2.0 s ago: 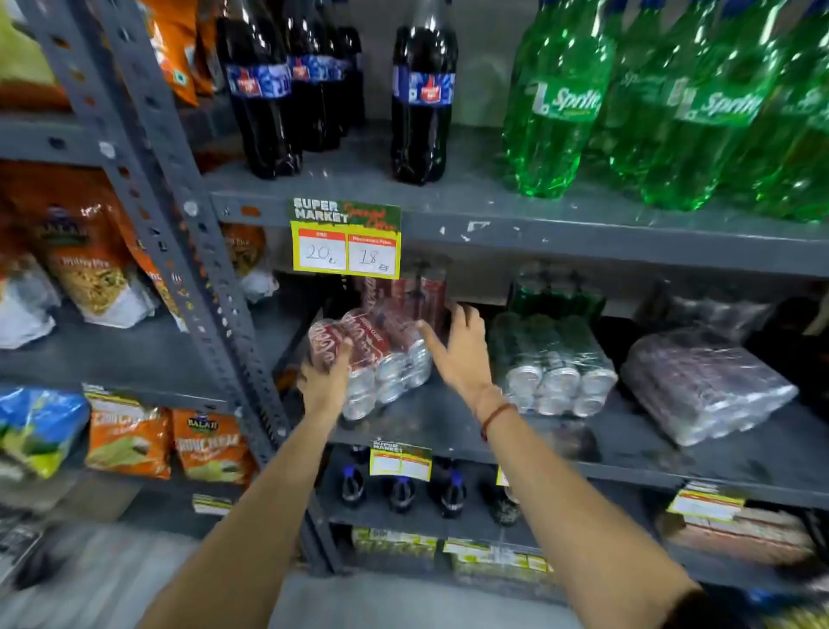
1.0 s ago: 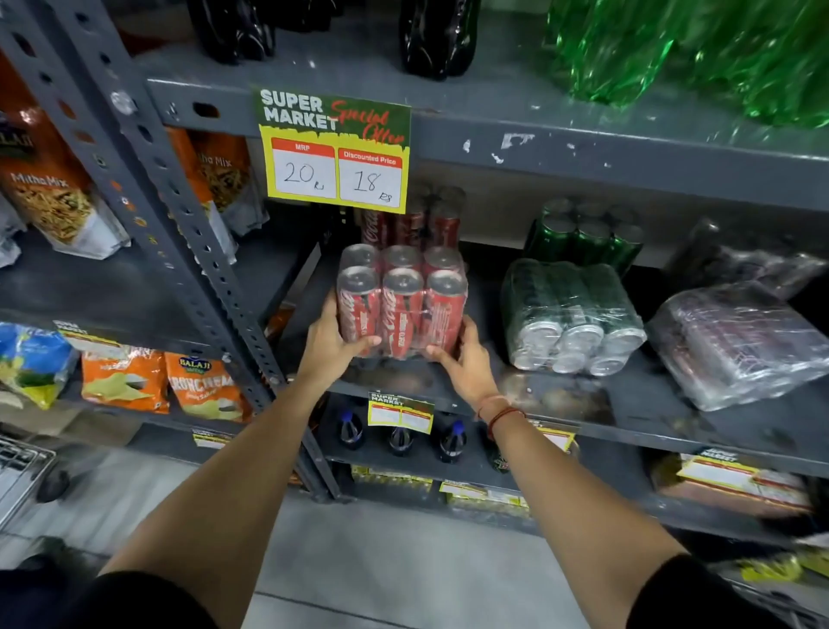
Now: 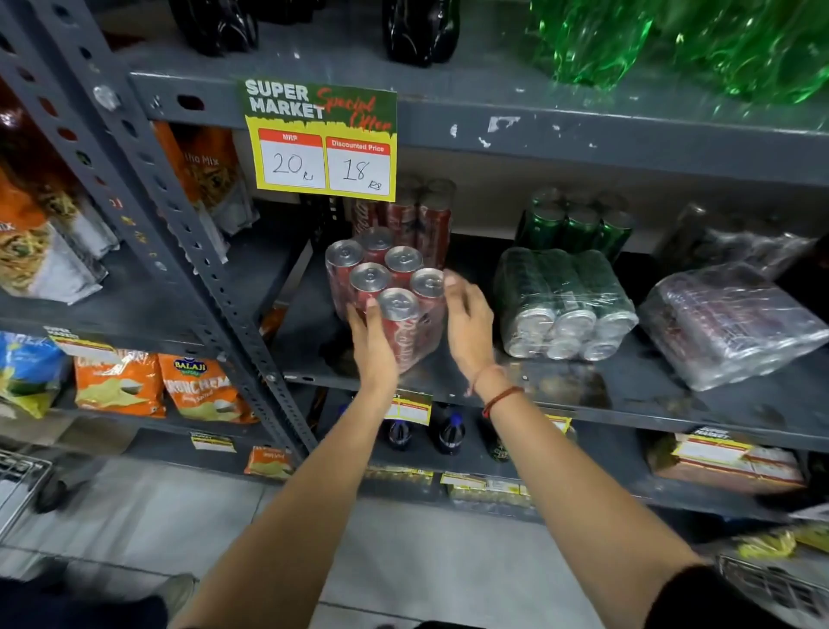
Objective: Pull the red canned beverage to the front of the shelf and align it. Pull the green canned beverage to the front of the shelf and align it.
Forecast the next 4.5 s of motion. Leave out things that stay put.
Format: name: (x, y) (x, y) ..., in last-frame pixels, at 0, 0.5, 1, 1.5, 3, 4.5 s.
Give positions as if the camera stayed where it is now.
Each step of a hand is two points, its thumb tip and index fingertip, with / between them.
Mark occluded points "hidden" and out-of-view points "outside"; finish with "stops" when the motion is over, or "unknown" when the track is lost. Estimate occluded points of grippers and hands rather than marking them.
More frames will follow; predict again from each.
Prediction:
red Coca-Cola can six-pack: (386, 298) (373, 296) (372, 292) (378, 290) (370, 304) (370, 304)
green can six-pack: (565, 303) (565, 303) (565, 303) (565, 303) (579, 306) (609, 328)
left hand: (373, 297)/(360, 297) (311, 312)/(309, 317) (369, 302)/(327, 330) (328, 261)/(355, 277) (548, 333)/(516, 286) (545, 296)/(539, 288)
right hand: (449, 280)/(440, 275) (422, 260)/(427, 254) (391, 259)/(403, 239) (397, 285)/(436, 285) (601, 348)/(621, 327) (670, 320)/(665, 323)

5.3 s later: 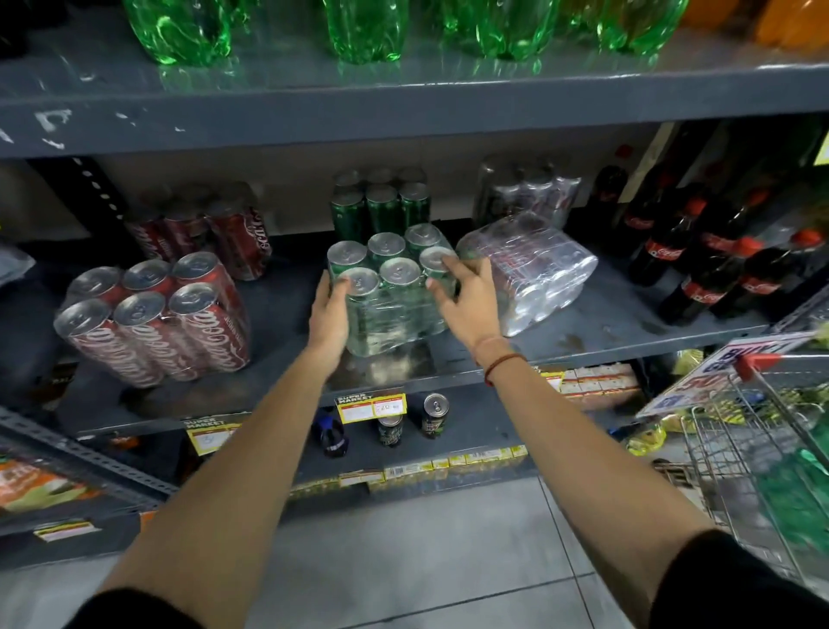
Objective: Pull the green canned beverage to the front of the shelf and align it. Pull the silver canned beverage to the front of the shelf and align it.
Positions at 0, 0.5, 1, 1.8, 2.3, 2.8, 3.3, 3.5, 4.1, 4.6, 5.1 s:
silver Diet Coke can six-pack: (531, 270) (531, 270) (515, 271) (558, 283) (568, 278) (575, 281) (555, 287) (558, 281) (562, 268) (576, 285) (585, 294)
left hand: (348, 275)/(336, 267) (349, 267)/(326, 249) (522, 268)/(491, 284) (521, 323)/(500, 280) (589, 302)/(548, 279) (547, 248)/(549, 259) (606, 354)/(543, 319) (596, 341)/(526, 303) (541, 327)/(507, 287) (553, 352)/(518, 305) (551, 349)/(515, 314)
right hand: (431, 281)/(442, 265) (477, 268)/(487, 251) (546, 248)/(573, 249) (575, 332)/(609, 323) (640, 230)/(623, 233) (632, 311)/(627, 293) (608, 219)/(625, 218) (595, 236)/(606, 229) (577, 321)/(603, 281) (601, 344)/(618, 302) (608, 349)/(628, 308)

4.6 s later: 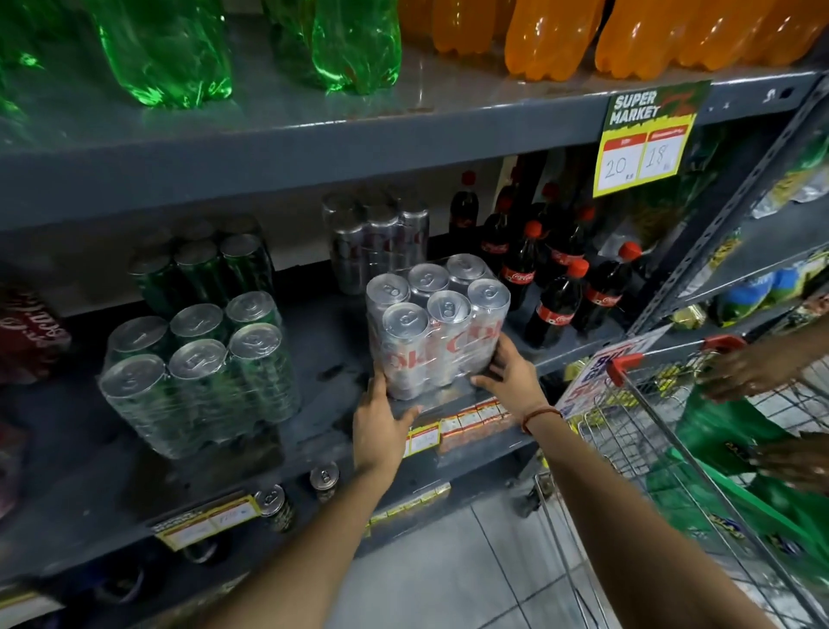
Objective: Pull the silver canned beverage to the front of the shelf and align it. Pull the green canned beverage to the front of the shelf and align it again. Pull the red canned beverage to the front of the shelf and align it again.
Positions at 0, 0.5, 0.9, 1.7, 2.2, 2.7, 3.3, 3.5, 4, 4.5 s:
red Coca-Cola can six-pack: (9, 469) (9, 469) (9, 469) (9, 469) (9, 469) (9, 469) (9, 469) outside outside outside
green can six-pack: (199, 374) (199, 374) (199, 374) (225, 369) (239, 397) (237, 402) stops
left hand: (418, 406)/(375, 358) (416, 403)/(374, 368) (397, 396)/(350, 363) (177, 472)/(162, 425) (206, 503)/(168, 462) (198, 496)/(166, 470) outside outside outside outside
right hand: (473, 382)/(483, 334) (478, 388)/(492, 340) (474, 390)/(504, 364) (257, 427)/(295, 367) (292, 456)/(317, 388) (291, 462)/(319, 404) outside/(45, 456) outside/(6, 459) outside outside/(3, 516)

